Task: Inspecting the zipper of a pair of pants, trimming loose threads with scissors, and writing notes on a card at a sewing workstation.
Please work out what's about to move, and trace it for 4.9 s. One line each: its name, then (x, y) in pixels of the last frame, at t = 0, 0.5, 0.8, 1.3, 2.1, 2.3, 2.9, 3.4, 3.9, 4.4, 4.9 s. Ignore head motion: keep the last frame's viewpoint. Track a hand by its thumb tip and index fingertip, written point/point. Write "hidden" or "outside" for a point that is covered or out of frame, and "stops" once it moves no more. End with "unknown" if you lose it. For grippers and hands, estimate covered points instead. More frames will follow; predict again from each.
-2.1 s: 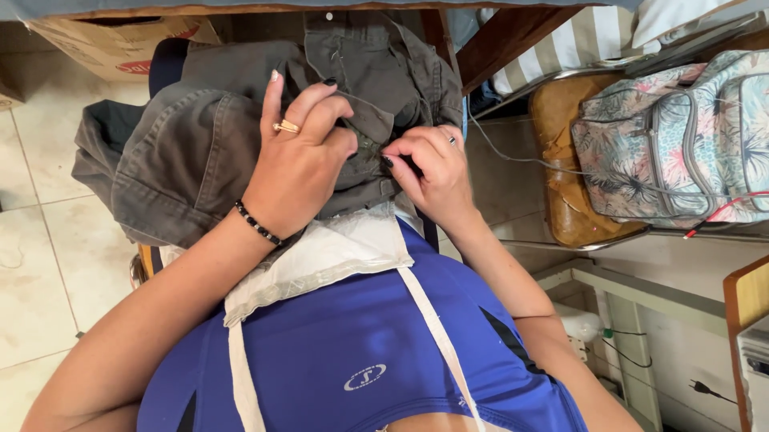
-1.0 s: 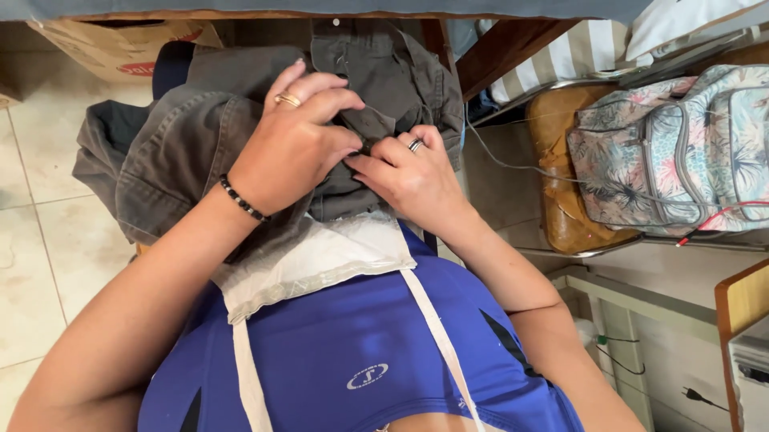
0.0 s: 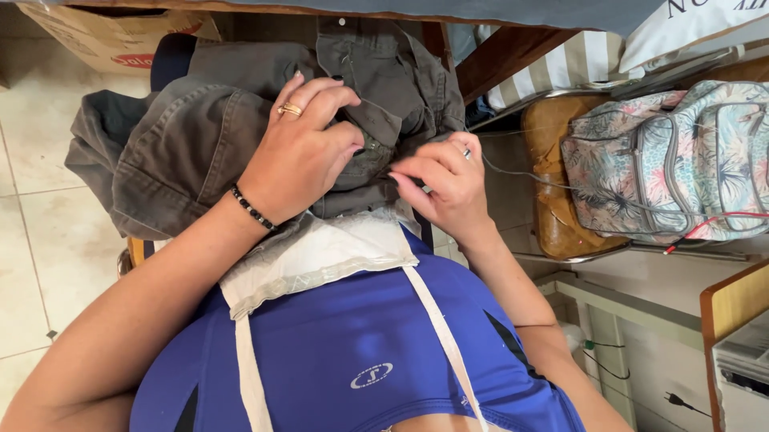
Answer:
left hand: (357, 142)/(351, 149) (356, 145)/(354, 142) (352, 147)/(351, 148) (354, 151)/(354, 151) (347, 144)/(349, 146) (347, 145)/(349, 145) (346, 143)/(345, 146) (354, 145)/(341, 153) (364, 151)/(352, 174) (374, 162)/(381, 162) (367, 158)/(368, 157)
right hand: (394, 169)/(402, 169) (379, 187)/(382, 178) (386, 185)/(395, 177) (386, 172)/(388, 170) (391, 158)/(392, 161) (377, 175)/(384, 168) (381, 165)/(381, 162) (381, 175)/(385, 171) (379, 170)/(383, 174) (386, 173)/(387, 168) (397, 152)/(393, 147)

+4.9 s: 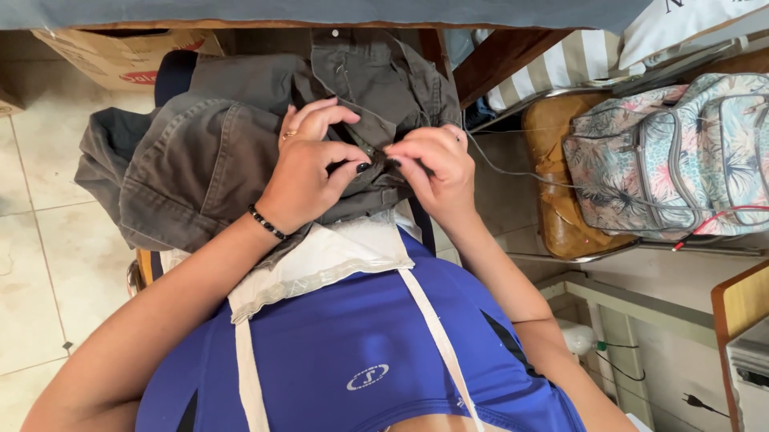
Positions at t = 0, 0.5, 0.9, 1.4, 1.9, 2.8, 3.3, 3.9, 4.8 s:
left hand: (363, 162)/(364, 161) (354, 152)/(355, 151) (353, 150)/(350, 148) (361, 154)/(354, 154) (354, 147)/(357, 159) (356, 153)/(356, 159) (350, 136)/(337, 156) (340, 132)/(334, 154) (370, 161)/(363, 160)
right hand: (391, 156)/(387, 151) (372, 159)/(369, 152) (365, 153)/(368, 155) (365, 154)/(377, 160) (374, 158)/(376, 153) (371, 163)/(376, 164) (382, 166)/(384, 170) (383, 169)/(386, 169) (374, 163)/(388, 168)

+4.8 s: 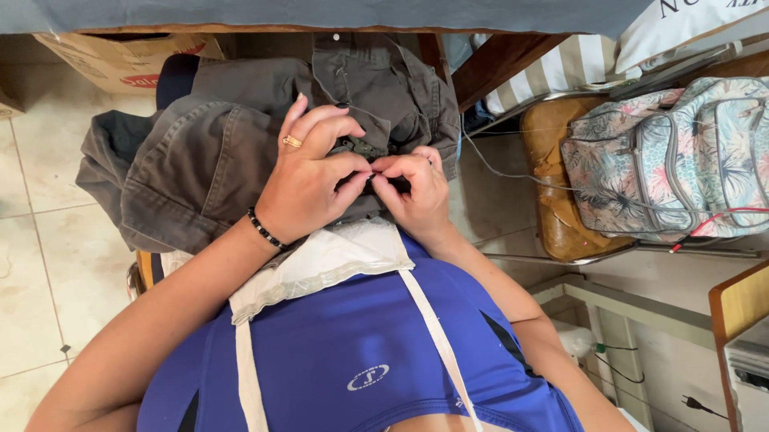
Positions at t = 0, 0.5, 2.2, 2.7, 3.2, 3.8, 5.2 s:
gray-brown pants: (272, 137) (269, 142) (267, 144) (254, 147) (246, 148) (237, 156) (236, 155)
scissors with bright blue handles: hidden hidden hidden outside (576, 85) (398, 210) (388, 206)
left hand: (369, 169)/(362, 168) (372, 167)/(368, 159) (350, 157)/(357, 152) (350, 156)/(355, 156) (350, 149)/(353, 148) (353, 155)/(353, 153) (355, 159)/(354, 157)

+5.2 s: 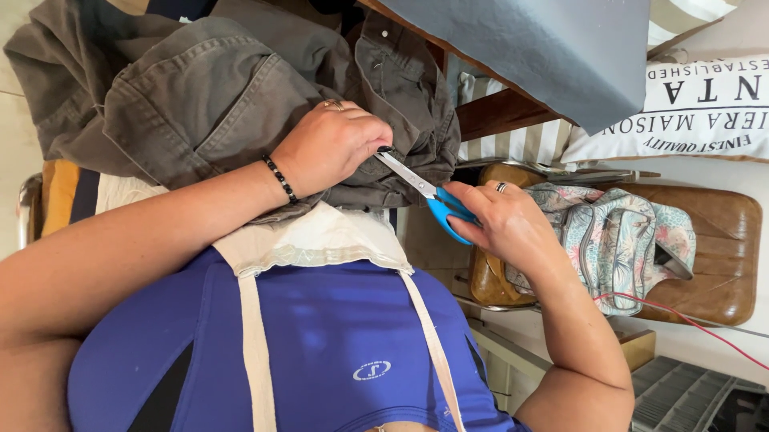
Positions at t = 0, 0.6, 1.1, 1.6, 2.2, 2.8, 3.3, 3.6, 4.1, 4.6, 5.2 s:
gray-brown pants: (264, 96) (261, 95) (296, 101) (292, 109) (288, 114) (289, 110) (287, 126) (285, 129) (203, 110) stops
scissors with bright blue handles: (433, 194) (453, 182) (668, 80) (657, 65) (642, 49) (642, 49) (642, 49) (642, 49) (642, 49) hidden hidden
left hand: (386, 145)/(383, 143) (375, 117)/(380, 118) (329, 206)/(314, 153) (243, 140)/(240, 153) (230, 87)/(228, 101) (292, 57)/(261, 91) (302, 102)/(295, 100) (292, 100)/(298, 73) outside unknown
right hand: (451, 218)/(448, 189) (474, 211)/(471, 182) (669, 104)/(678, 76) unknown

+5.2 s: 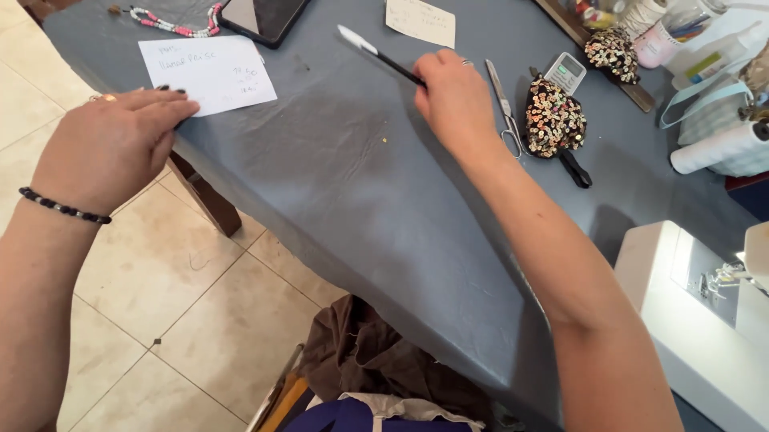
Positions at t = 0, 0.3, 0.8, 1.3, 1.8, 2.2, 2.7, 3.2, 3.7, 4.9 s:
black pen with white cap: (390, 62) (408, 22) (377, 115) (371, 117) (377, 112) (376, 114) (386, 105) (388, 107) (387, 107) (393, 101)
white note card: (207, 76) (248, 95) (325, 142) stops
left hand: (165, 125)/(192, 104) (217, 141)/(233, 132) (318, 201)/(333, 191) stops
right hand: (428, 90)/(420, 78) (401, 58)/(410, 56) (327, 147)/(315, 144) (315, 152)/(315, 154) (322, 141)/(323, 145) (322, 142)/(322, 147) (329, 136)/(332, 140) (332, 134)/(336, 140) (334, 135)/(337, 140) (346, 128)/(346, 135)

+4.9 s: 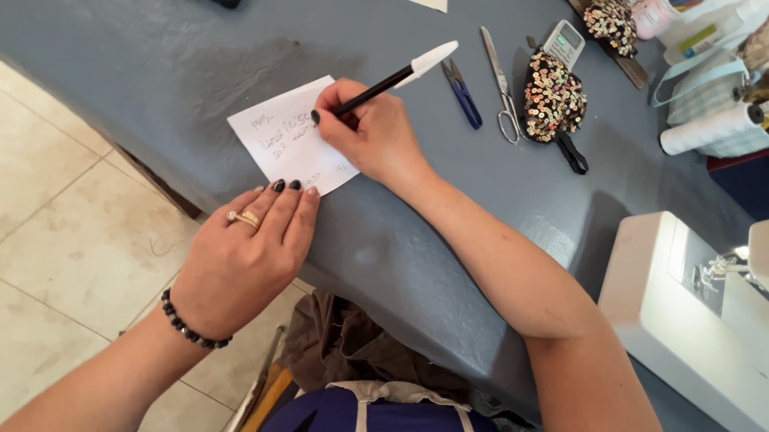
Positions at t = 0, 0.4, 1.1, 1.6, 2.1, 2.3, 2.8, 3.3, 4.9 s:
black pen with white cap: (384, 85) (380, 99) (381, 90) (386, 88) (387, 91) (390, 85) (396, 84) (396, 82) (397, 73)
right hand: (325, 114)/(326, 122) (314, 134)/(314, 138) (318, 132)/(319, 136) (321, 127)/(324, 133) (322, 122)/(324, 128) (324, 122)/(324, 127) (327, 117)/(330, 124) (329, 113)/(333, 122) (340, 104)/(337, 110)

